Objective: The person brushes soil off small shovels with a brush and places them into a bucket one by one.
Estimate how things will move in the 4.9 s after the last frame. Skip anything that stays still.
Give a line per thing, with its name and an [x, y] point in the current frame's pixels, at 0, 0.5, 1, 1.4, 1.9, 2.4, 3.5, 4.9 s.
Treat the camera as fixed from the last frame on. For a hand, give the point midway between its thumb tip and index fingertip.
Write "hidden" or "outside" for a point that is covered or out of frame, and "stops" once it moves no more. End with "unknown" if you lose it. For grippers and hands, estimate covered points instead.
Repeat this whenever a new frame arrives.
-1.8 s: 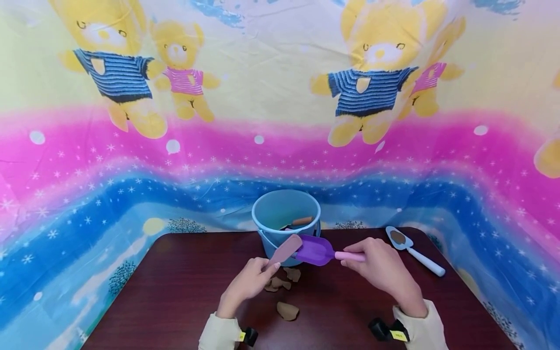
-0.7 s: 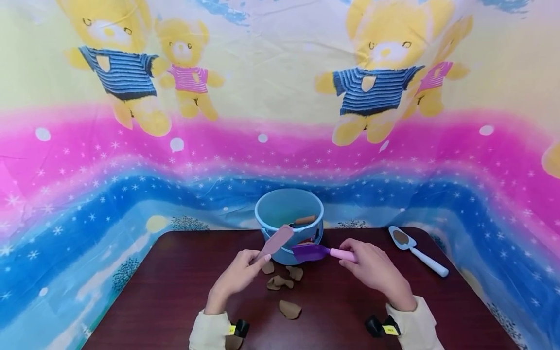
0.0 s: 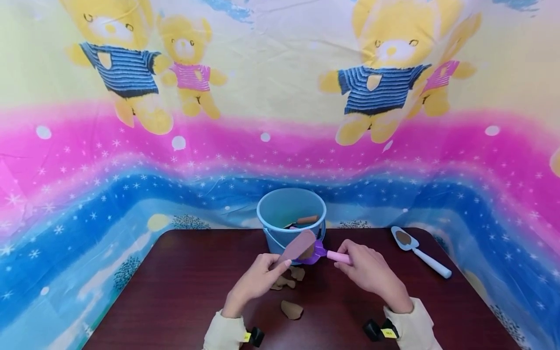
pink silicone spatula: [293, 251] [306, 259] [300, 256] [295, 254] [282, 247] [275, 245] [272, 246] [294, 249]
purple shovel with pink handle: [322, 253] [328, 254] [322, 253] [323, 252] [329, 254] [330, 253] [328, 253] [332, 247]
brown soil piece: [304, 248] [302, 247] [302, 247] [301, 248] [301, 248] [298, 247] [293, 250] [279, 295]
left hand: [293, 269] [303, 277] [296, 275] [293, 273] [281, 266] [273, 262] [272, 263] [295, 267]

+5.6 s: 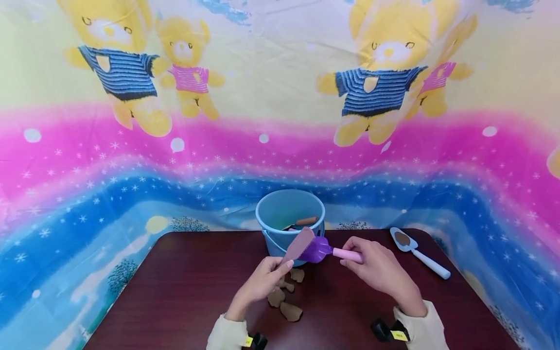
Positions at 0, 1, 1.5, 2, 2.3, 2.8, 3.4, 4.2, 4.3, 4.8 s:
pink silicone spatula: [295, 250] [299, 255] [291, 251] [287, 245] [299, 250] [296, 253] [284, 256] [288, 261] stops
purple shovel with pink handle: [328, 250] [329, 251] [333, 249] [334, 247] [329, 252] [328, 255] [342, 243] [312, 203] [306, 201] [291, 215]
left hand: [294, 271] [299, 276] [290, 271] [288, 268] [296, 273] [297, 273] [281, 274] stops
right hand: [346, 260] [347, 261] [351, 259] [353, 257] [346, 261] [346, 264] [358, 253] [324, 207] [316, 206] [301, 216]

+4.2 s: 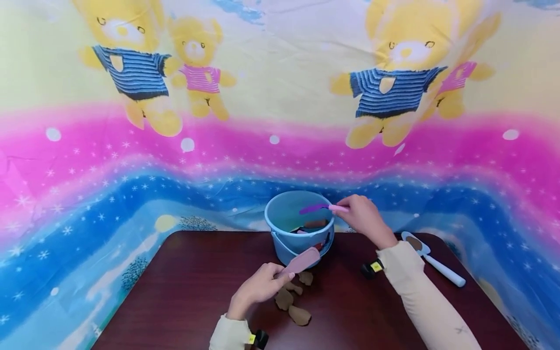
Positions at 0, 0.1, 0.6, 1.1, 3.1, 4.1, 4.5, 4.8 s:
pink silicone spatula: [297, 264] [298, 264] [298, 266] [296, 265] [298, 265] [302, 263] [305, 264] [314, 269]
purple shovel with pink handle: [324, 206] [318, 204] [301, 217] [301, 222] [304, 226] stops
light blue trowel: [430, 259] [430, 259] [430, 259] [430, 259] hidden [377, 265] [350, 271] [341, 274]
brown soil piece: [414, 242] [414, 242] [414, 242] [414, 242] hidden [358, 255] [329, 265] [329, 265]
left hand: [293, 283] [294, 283] [293, 282] [290, 282] [293, 282] [298, 283] [302, 283] [308, 288]
right hand: [335, 210] [327, 209] [311, 218] [306, 226] unknown

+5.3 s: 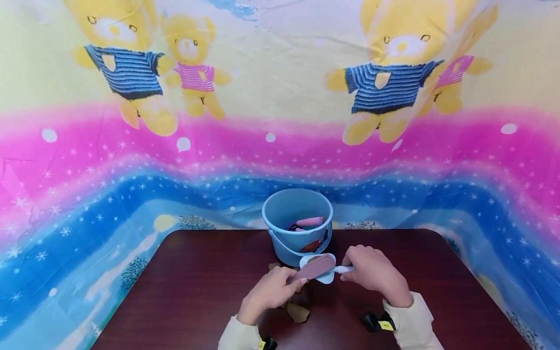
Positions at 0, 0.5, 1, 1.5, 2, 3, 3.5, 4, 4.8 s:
pink silicone spatula: [312, 269] [301, 265] [318, 271] [310, 268] [304, 263] [309, 273] [303, 265] [312, 276] [306, 269]
left hand: [306, 288] [294, 282] [311, 288] [306, 285] [299, 283] [303, 289] [298, 285] [304, 292] [299, 287]

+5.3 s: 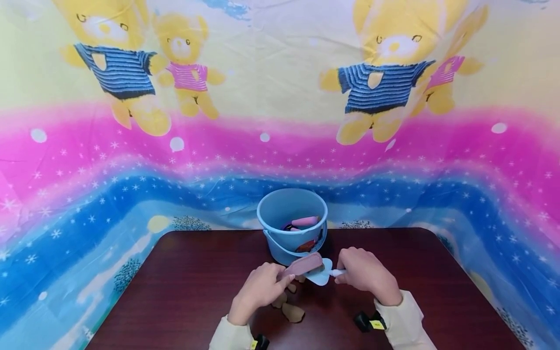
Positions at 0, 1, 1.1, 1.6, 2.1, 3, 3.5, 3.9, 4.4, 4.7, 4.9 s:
pink silicone spatula: [300, 267] [308, 270] [311, 274] [294, 265] [294, 259] [301, 268] [283, 259] [290, 257] [311, 269] [297, 263] [287, 260]
brown soil piece: hidden hidden [305, 264] [309, 271] [310, 273] [311, 298] [312, 314] stops
left hand: [293, 284] [299, 287] [303, 289] [289, 283] [289, 279] [296, 286] [278, 278] [286, 276] [305, 288] [292, 282] [283, 277]

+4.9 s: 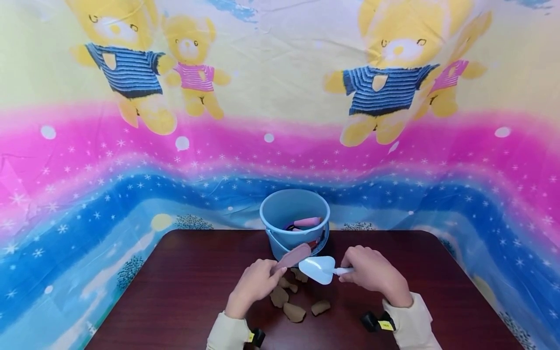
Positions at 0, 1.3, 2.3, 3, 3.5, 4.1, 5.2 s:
pink silicone spatula: [290, 260] [308, 268] [285, 254] [286, 252] [308, 260] [310, 266] [315, 266]
left hand: [285, 277] [301, 285] [281, 273] [284, 270] [305, 279] [304, 285] [310, 284]

